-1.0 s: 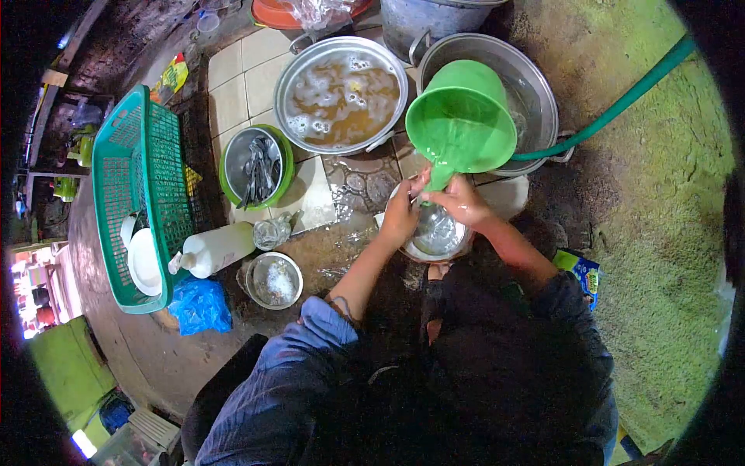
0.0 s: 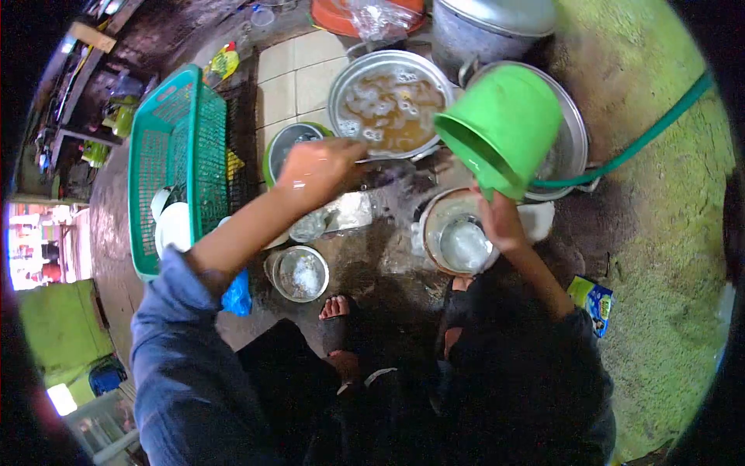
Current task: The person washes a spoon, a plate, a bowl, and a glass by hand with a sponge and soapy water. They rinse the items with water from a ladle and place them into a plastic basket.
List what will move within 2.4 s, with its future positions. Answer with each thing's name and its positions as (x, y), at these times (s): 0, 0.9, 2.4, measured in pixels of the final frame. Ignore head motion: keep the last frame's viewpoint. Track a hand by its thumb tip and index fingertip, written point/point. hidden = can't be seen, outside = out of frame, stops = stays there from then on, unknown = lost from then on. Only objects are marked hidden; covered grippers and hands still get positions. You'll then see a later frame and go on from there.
green plastic water ladle: (501, 130) (544, 183) (535, 143)
left hand: (354, 170)/(356, 151) (146, 249)/(138, 246) (425, 257)/(425, 227)
right hand: (482, 200)/(477, 187) (516, 247)/(517, 232) (537, 177)/(536, 190)

